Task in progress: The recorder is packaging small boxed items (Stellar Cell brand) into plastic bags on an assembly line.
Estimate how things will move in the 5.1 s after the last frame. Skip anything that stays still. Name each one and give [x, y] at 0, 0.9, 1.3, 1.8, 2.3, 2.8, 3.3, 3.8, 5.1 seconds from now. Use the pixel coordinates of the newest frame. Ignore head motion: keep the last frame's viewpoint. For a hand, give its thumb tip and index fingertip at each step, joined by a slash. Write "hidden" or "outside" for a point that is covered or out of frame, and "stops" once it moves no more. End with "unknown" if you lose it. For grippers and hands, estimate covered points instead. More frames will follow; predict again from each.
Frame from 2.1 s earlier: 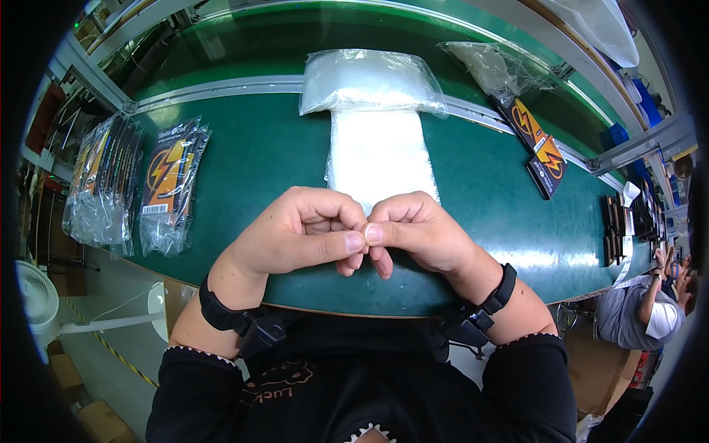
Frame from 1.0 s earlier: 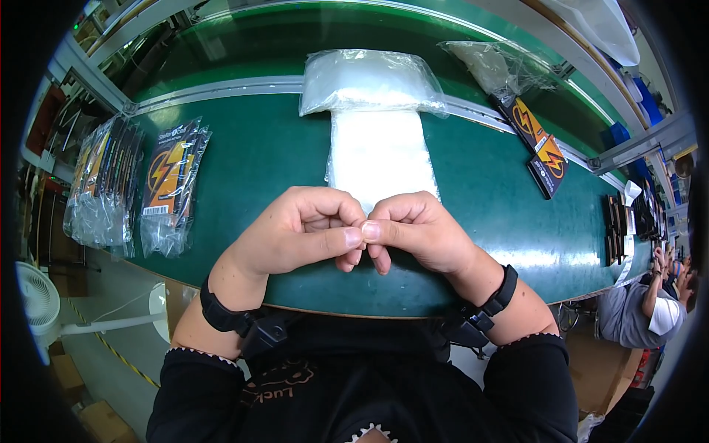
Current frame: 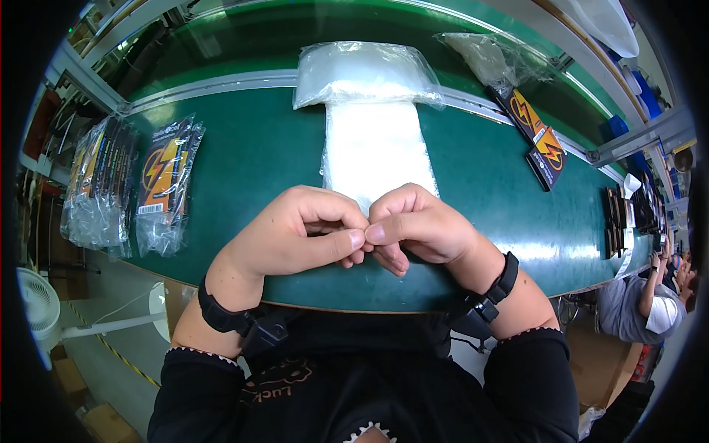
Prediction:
left hand: [359, 240]/[364, 247] [356, 234]/[361, 233] [352, 239]/[360, 238] [354, 243]/[356, 239] [351, 236]/[353, 234] [362, 256]/[362, 244] [364, 256]/[362, 245] [356, 242]/[353, 235] [350, 214]/[374, 194]
right hand: [372, 229]/[389, 251] [363, 221]/[363, 252] [358, 234]/[362, 254] [355, 237]/[364, 256] [352, 232]/[364, 253] [382, 244]/[414, 254] [381, 241]/[413, 254] [376, 232]/[405, 255] [362, 204]/[351, 247]

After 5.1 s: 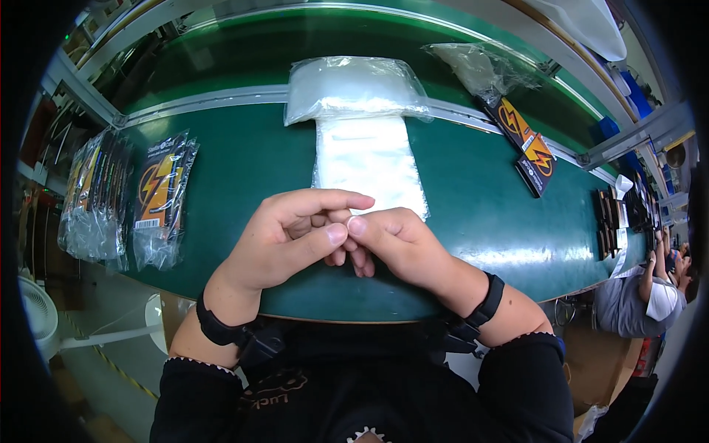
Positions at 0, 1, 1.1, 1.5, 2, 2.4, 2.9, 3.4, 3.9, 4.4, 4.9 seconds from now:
left hand: [341, 229]/[364, 209] [347, 247]/[374, 221] [348, 248]/[375, 224] [341, 240]/[371, 225] [254, 146]/[252, 203] [253, 145]/[261, 202] [261, 146]/[267, 201] [333, 172]/[326, 194] [349, 159]/[333, 178] [347, 163]/[333, 182] [352, 169]/[335, 185]
right hand: [353, 218]/[343, 259] [350, 224]/[345, 267] [348, 230]/[343, 269] [348, 223]/[343, 269] [377, 209]/[362, 290] [375, 222]/[336, 272] [368, 234]/[326, 252] [366, 293]/[333, 276] outside outside outside

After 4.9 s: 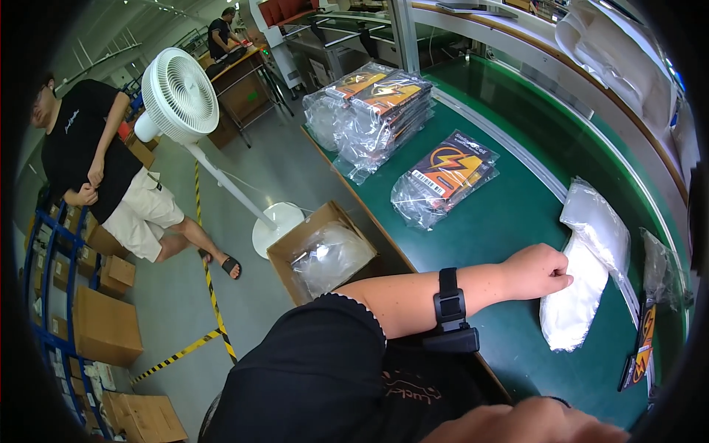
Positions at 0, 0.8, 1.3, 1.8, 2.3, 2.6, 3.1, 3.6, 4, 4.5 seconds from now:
left hand: [569, 281]/[551, 282] [569, 285]/[552, 286] [567, 289]/[551, 289] [568, 284]/[551, 284] [569, 288]/[554, 288] [570, 285]/[555, 283] [568, 287]/[549, 286] [570, 288]/[553, 289] [568, 294]/[551, 293] [558, 266]/[550, 268]
right hand: [562, 419]/[524, 413] [594, 421]/[570, 418] outside/[572, 442] outside unknown

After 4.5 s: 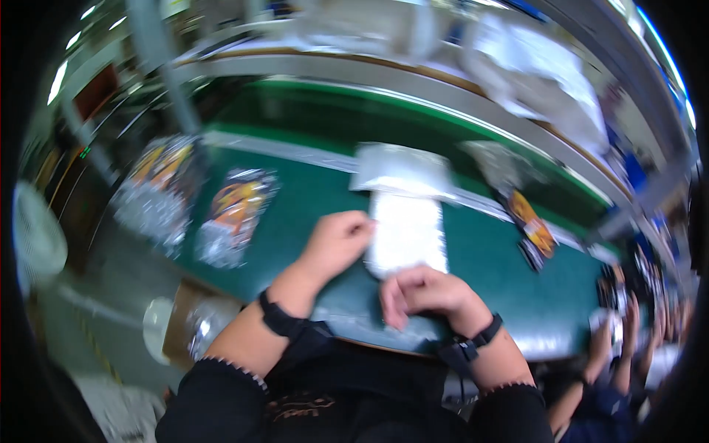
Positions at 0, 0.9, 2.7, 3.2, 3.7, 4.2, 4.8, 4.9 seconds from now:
black and orange Stellar Cell box: [538, 246] [507, 261] [508, 264] [454, 315] [398, 305] [397, 319] [401, 316] [401, 310]
left hand: [375, 228]/[369, 234] [402, 239]/[392, 247] [385, 266]/[390, 259] [401, 258]/[410, 250] [383, 259]/[388, 252] [380, 266]/[385, 257] [379, 262]/[385, 254] [376, 268]/[383, 260]
right hand: [406, 305]/[402, 309] [507, 260]/[519, 251] [501, 268]/[508, 244] [466, 292]/[440, 284] [416, 292]/[409, 256] [410, 301]/[396, 265] [415, 299]/[403, 267] [418, 297]/[404, 266]

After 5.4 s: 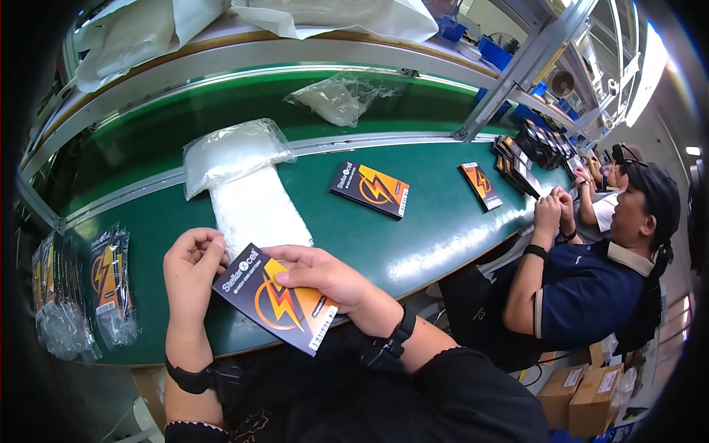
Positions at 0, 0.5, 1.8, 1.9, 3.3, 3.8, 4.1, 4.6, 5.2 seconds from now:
black and orange Stellar Cell box: [277, 299] [282, 274] [76, 246] [83, 242] [82, 277] stops
black and orange Stellar Cell box: [370, 189] [370, 189] [370, 189] [370, 189] [345, 245] [315, 299] [289, 284] [287, 279] [245, 210]
clear plastic bag: [253, 216] [270, 222] [77, 252] [84, 248] [86, 293] stops
left hand: [221, 244]/[222, 239] [235, 268]/[237, 254] [88, 252]/[61, 229] [100, 257]/[75, 233] [249, 264]/[262, 249] [250, 248]/[252, 238] [240, 253]/[240, 239] [244, 275]/[241, 260] [254, 311]/[271, 290]
right hand: [278, 274]/[258, 253] [287, 257]/[286, 243] [282, 325]/[260, 307] [284, 322]/[264, 305] [340, 263]/[347, 218] [318, 266]/[292, 256] [291, 260]/[271, 249] [295, 259]/[301, 261] [277, 296]/[265, 246]

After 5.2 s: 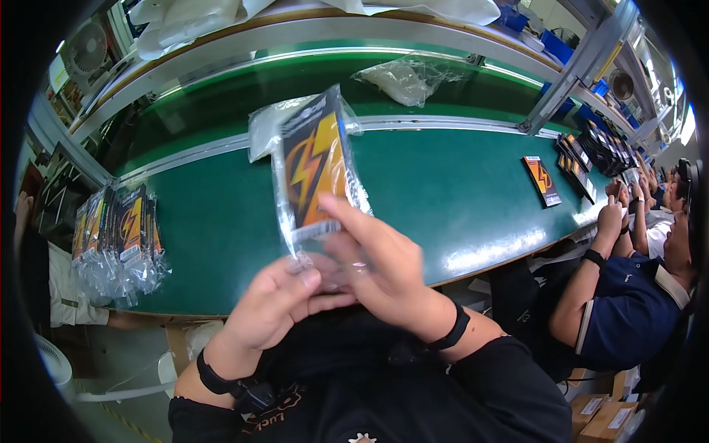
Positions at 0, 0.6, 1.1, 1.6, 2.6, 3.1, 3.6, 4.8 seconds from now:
black and orange Stellar Cell box: [315, 166] [186, 204] [173, 210] stops
black and orange Stellar Cell box: [542, 181] [542, 181] [506, 180] [465, 180] [386, 215] [340, 263] [341, 236] [305, 250]
clear plastic bag: [318, 183] [184, 211] [176, 222] stops
clear plastic bag: hidden hidden hidden hidden hidden [317, 181] [313, 178] [308, 250]
left hand: [308, 268]/[328, 252] [193, 234]/[173, 198] [273, 261]/[260, 221] [272, 258]/[258, 222] [291, 206]/[299, 197] [297, 204]/[303, 194] [281, 212]/[286, 201] [273, 246]/[306, 239]
right hand: [334, 256]/[331, 202] [441, 165]/[450, 137] [506, 154]/[526, 145] [441, 195]/[449, 182] [374, 235]/[391, 188] [343, 227]/[316, 213] [344, 209]/[340, 202] [276, 305]/[248, 296]

